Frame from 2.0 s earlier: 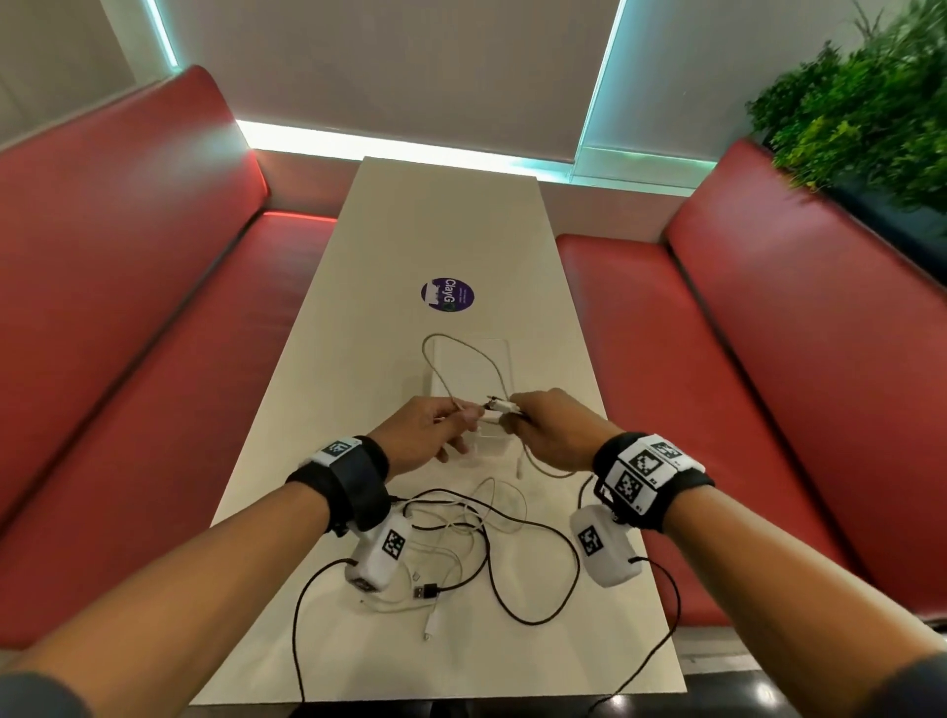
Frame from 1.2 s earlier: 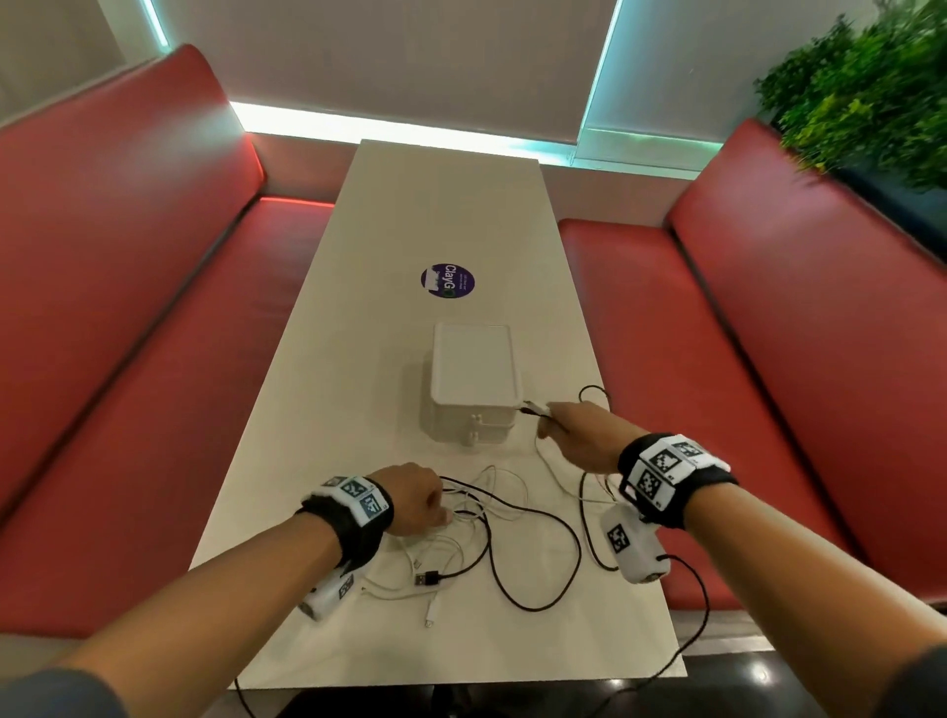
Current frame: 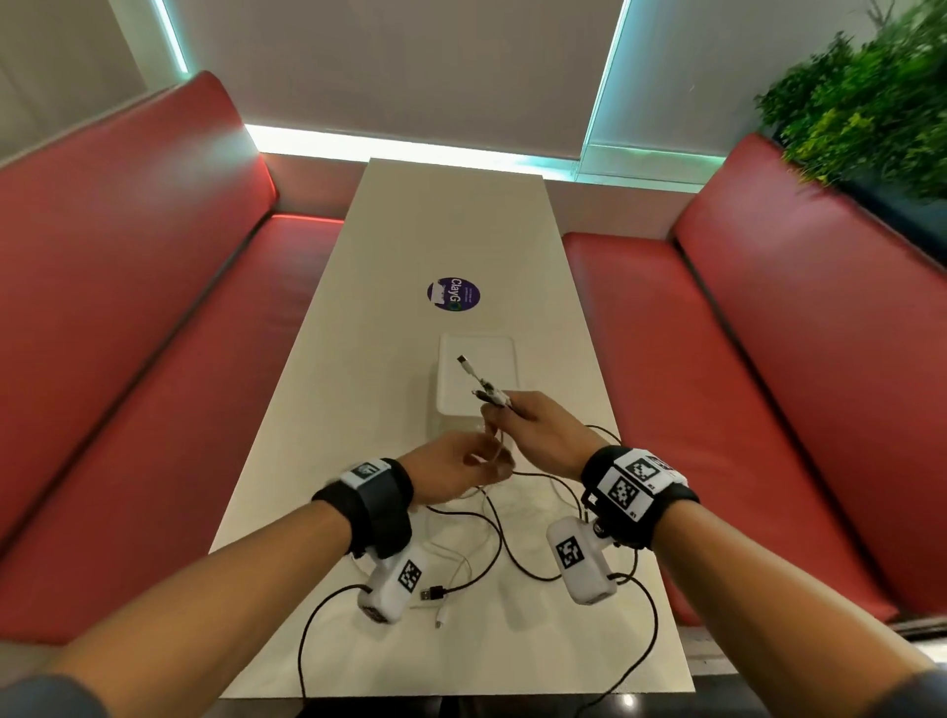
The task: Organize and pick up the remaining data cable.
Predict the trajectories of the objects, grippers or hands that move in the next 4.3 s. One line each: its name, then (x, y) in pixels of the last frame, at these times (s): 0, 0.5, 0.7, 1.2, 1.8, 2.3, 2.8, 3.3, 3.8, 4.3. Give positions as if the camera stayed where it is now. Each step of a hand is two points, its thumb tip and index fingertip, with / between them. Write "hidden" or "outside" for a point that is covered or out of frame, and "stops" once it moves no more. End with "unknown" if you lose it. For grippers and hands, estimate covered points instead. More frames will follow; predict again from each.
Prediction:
bunch of black and white data cables: (503, 466) (524, 453) (503, 480) (504, 467) (498, 470) (551, 449) (539, 487) (501, 467) (519, 451) (531, 451)
left hand: (506, 466)/(509, 468) (473, 470)/(459, 502) (471, 447)/(465, 482) (438, 408)/(447, 445) (453, 381)/(434, 400) (454, 418)/(458, 426) (398, 486)/(400, 480) (469, 410)/(478, 403) (515, 438)/(514, 459) (457, 460)/(463, 466)
right hand: (485, 406)/(496, 437) (509, 369)/(504, 393) (477, 443)/(493, 464) (493, 409)/(504, 437) (484, 410)/(494, 433) (564, 355)/(568, 364) (555, 447)/(557, 452) (472, 426)/(480, 433) (498, 365)/(501, 398) (501, 373)/(515, 404)

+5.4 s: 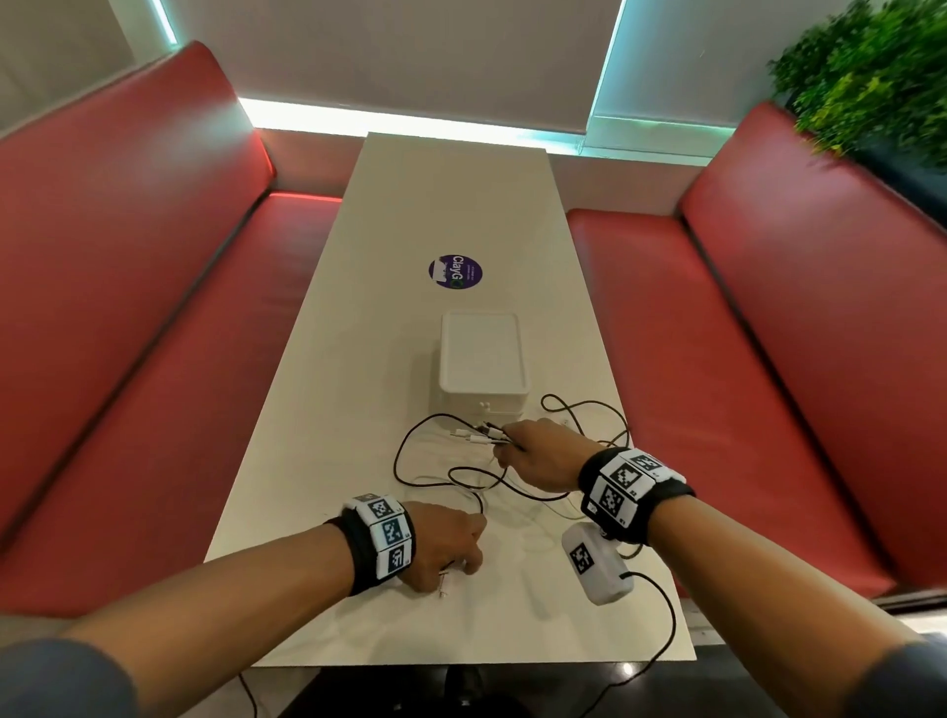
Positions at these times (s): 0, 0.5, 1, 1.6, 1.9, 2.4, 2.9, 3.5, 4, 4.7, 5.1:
bunch of black and white data cables: (511, 462) (521, 446) (505, 436) (544, 418) (509, 454) (501, 468) (502, 466) (510, 457) (509, 459) (502, 453) (500, 445)
left hand: (437, 576)/(465, 565) (490, 467)/(494, 469) (483, 386)/(490, 383) (489, 481)/(489, 496) (432, 312)/(467, 333) (473, 349)/(471, 368) (460, 337)/(462, 366) (464, 359)/(468, 380) (463, 356)/(458, 380) (448, 327)/(459, 360) (425, 314)/(455, 343)
right hand: (500, 445)/(504, 463) (500, 416)/(500, 438) (487, 393)/(493, 418) (527, 323)/(535, 355) (478, 380)/(488, 406) (461, 394)/(470, 421) (460, 399)/(469, 420) (477, 363)/(463, 405) (464, 408)/(469, 420) (452, 382)/(454, 405) (460, 371)/(456, 392)

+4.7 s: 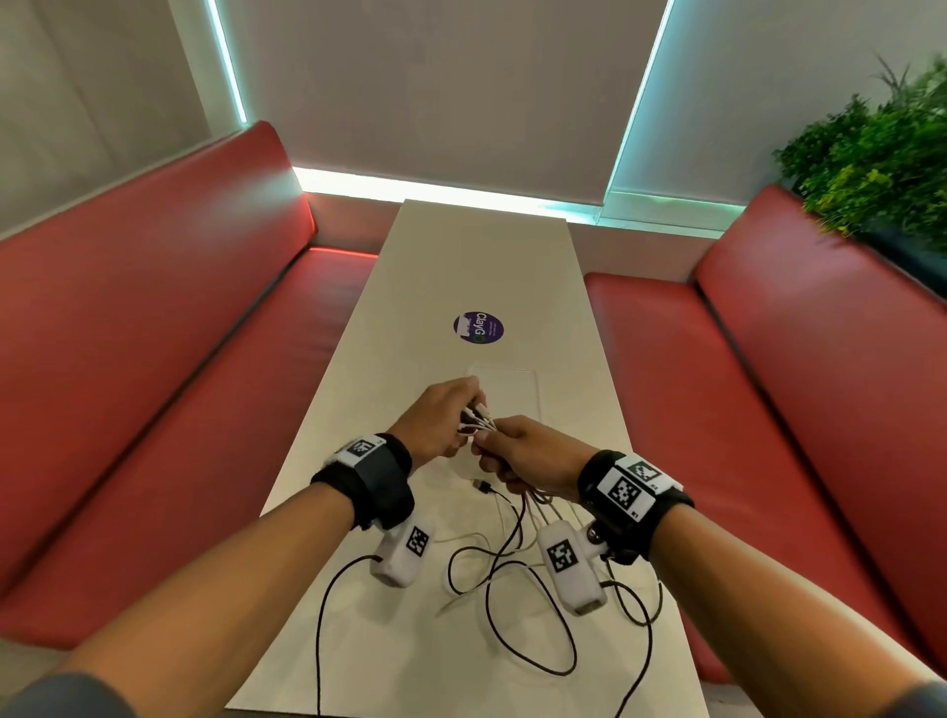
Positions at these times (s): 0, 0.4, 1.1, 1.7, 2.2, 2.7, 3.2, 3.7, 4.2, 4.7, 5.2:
bunch of black and white data cables: (521, 503) (519, 495) (524, 486) (523, 485) (525, 486) (567, 438) (585, 439) (588, 436) (597, 442) (602, 447) (597, 430)
left hand: (475, 381)/(483, 412) (455, 368)/(480, 396) (450, 396)/(472, 394) (469, 388)/(476, 398) (497, 367)/(489, 389) (529, 441)/(525, 435) (468, 537)/(448, 538) (433, 506)/(433, 520) (441, 550)/(437, 552) (462, 475)/(458, 490) (434, 496)/(448, 502)
right hand: (476, 432)/(477, 454) (484, 422)/(479, 442) (499, 406)/(482, 420) (494, 406)/(483, 434) (479, 410)/(482, 430) (524, 343)/(516, 366) (544, 338)/(538, 360) (553, 328)/(548, 349) (557, 341)/(559, 363) (560, 360)/(556, 381) (548, 320)/(542, 344)

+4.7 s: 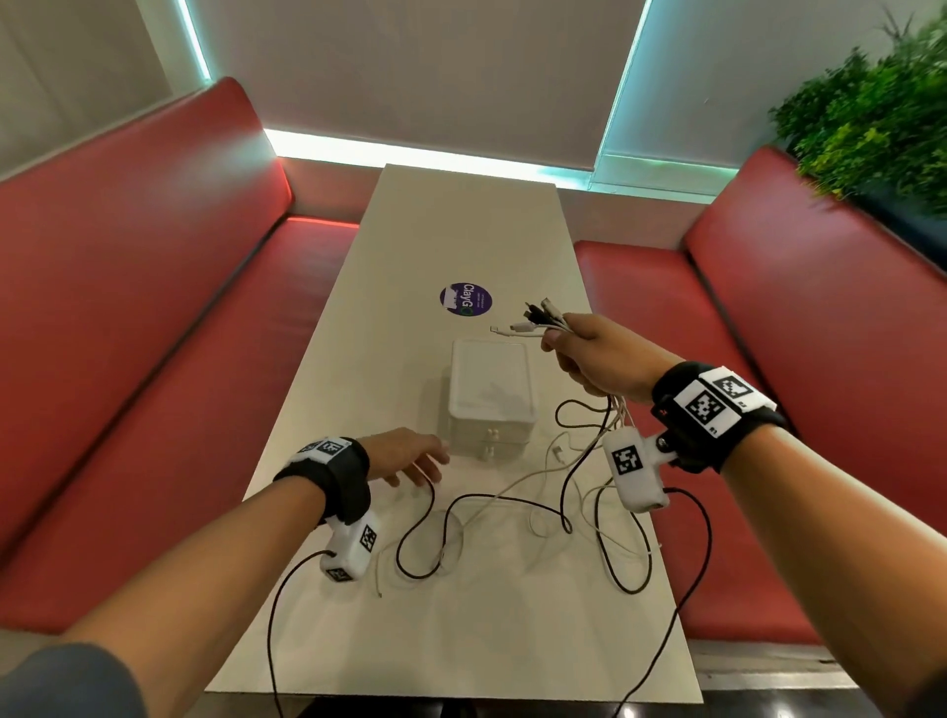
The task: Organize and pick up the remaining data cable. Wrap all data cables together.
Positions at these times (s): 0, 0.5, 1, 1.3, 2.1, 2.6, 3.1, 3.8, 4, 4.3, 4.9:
bunch of black and white data cables: (595, 422) (589, 405) (534, 416) (549, 399) (530, 406) (526, 409) (451, 365) (451, 374) (465, 375) (458, 416) (449, 413)
left hand: (451, 452)/(447, 467) (422, 474)/(437, 479) (462, 294)/(464, 317) (455, 224)/(467, 270) (431, 229)/(426, 272) (470, 292)/(494, 323) (298, 225)/(294, 244) (194, 185)/(193, 202) (203, 179)/(204, 195) (274, 208)/(280, 233) (414, 280)/(416, 304)
right hand: (550, 332)/(547, 354) (538, 290)/(532, 316) (461, 323)/(465, 360) (469, 304)/(473, 341) (469, 319)/(480, 353) (466, 320)/(464, 345) (525, 430)/(549, 450) (659, 510)/(688, 534) (673, 508)/(699, 534) (643, 568)/(680, 548) (420, 371)/(423, 395)

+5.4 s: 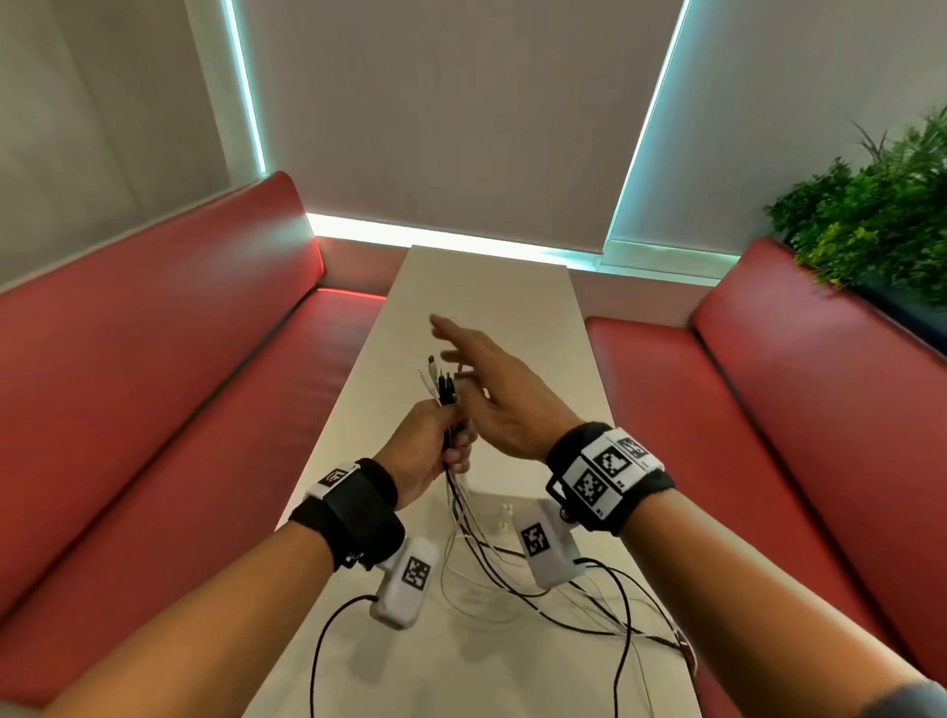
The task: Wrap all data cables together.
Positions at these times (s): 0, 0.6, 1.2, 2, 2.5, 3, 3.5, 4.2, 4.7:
bunch of black and white data cables: (462, 503) (457, 515) (461, 512) (428, 456) (467, 488) (453, 511) (401, 469) (423, 484) (438, 480)
left hand: (464, 405)/(466, 425) (466, 427)/(475, 444) (468, 409)/(481, 422) (299, 324)/(290, 350) (287, 326)/(281, 351) (440, 386)/(428, 412) (340, 373)/(327, 398) (418, 435)/(431, 465) (470, 459)/(452, 502)
right hand: (468, 380)/(434, 324) (438, 387)/(417, 377) (436, 383)/(415, 379) (509, 534)/(550, 555) (632, 610)/(669, 637) (460, 487)/(472, 448) (439, 483)/(442, 511) (456, 454)/(469, 477) (466, 454)/(477, 473)

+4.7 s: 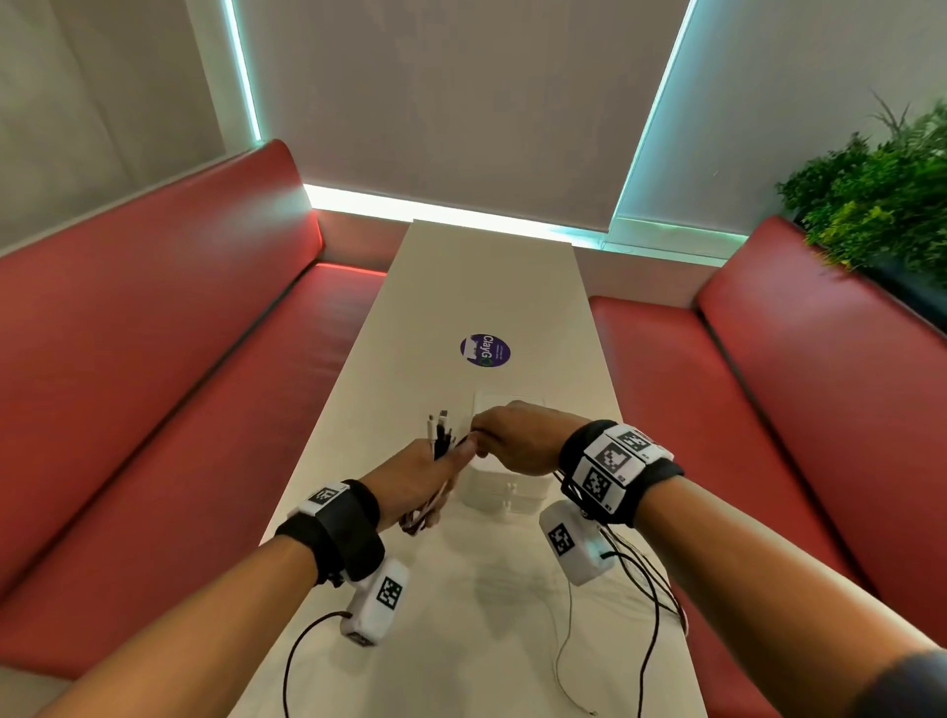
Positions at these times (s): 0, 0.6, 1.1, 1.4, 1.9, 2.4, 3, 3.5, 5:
bunch of black and white data cables: (444, 459) (446, 424) (439, 404) (443, 423) (433, 430) (419, 442) (418, 479) (456, 481) (462, 459)
left hand: (477, 438)/(458, 481) (460, 421)/(437, 451) (438, 401)/(423, 428) (478, 401)/(480, 426) (418, 357)/(431, 396) (397, 345)/(401, 387) (427, 403)/(401, 444) (497, 485)/(470, 496) (508, 427)/(501, 453)
right hand: (473, 433)/(483, 452) (459, 407)/(476, 424) (473, 439)/(481, 466) (460, 462)/(448, 466) (454, 456)/(466, 483) (467, 479)/(487, 504) (508, 469)/(523, 482) (490, 443)/(505, 460) (476, 472)/(471, 490)

